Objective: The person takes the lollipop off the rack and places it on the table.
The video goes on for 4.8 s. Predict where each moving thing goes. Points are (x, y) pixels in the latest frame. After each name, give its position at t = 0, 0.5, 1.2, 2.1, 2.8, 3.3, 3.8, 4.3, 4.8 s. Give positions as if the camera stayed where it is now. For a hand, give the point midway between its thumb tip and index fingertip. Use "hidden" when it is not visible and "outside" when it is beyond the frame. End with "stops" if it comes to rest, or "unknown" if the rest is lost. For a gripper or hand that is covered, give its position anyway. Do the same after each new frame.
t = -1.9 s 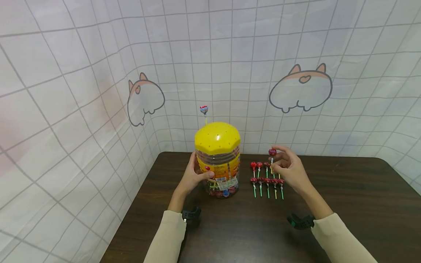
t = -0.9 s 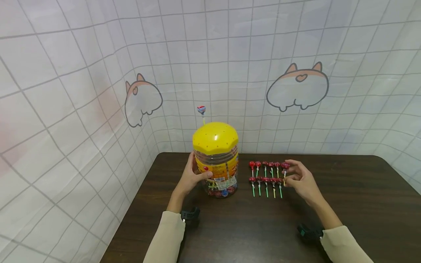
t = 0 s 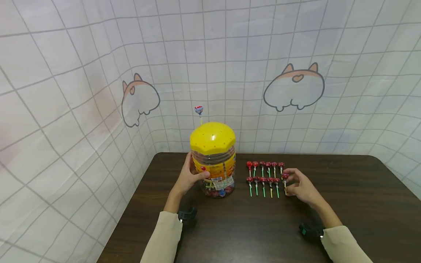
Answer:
blue lollipop: (199, 113) (199, 113) (199, 113) (199, 113) (199, 113) (199, 113) (199, 113) (200, 113) (205, 103)
right hand: (281, 178) (281, 179) (280, 181) (280, 182) (279, 172) (254, 146) (210, 118) (199, 115) (203, 105)

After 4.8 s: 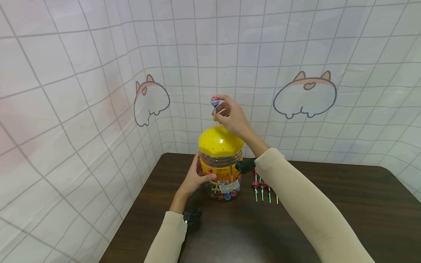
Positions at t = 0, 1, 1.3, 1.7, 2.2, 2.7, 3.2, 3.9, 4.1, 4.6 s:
blue lollipop: (215, 106) (262, 130) (276, 144) (289, 159) (298, 171) (299, 178) (299, 180) (299, 180) stops
right hand: (212, 108) (258, 129) (271, 142) (283, 156) (293, 168) (293, 175) (292, 177) stops

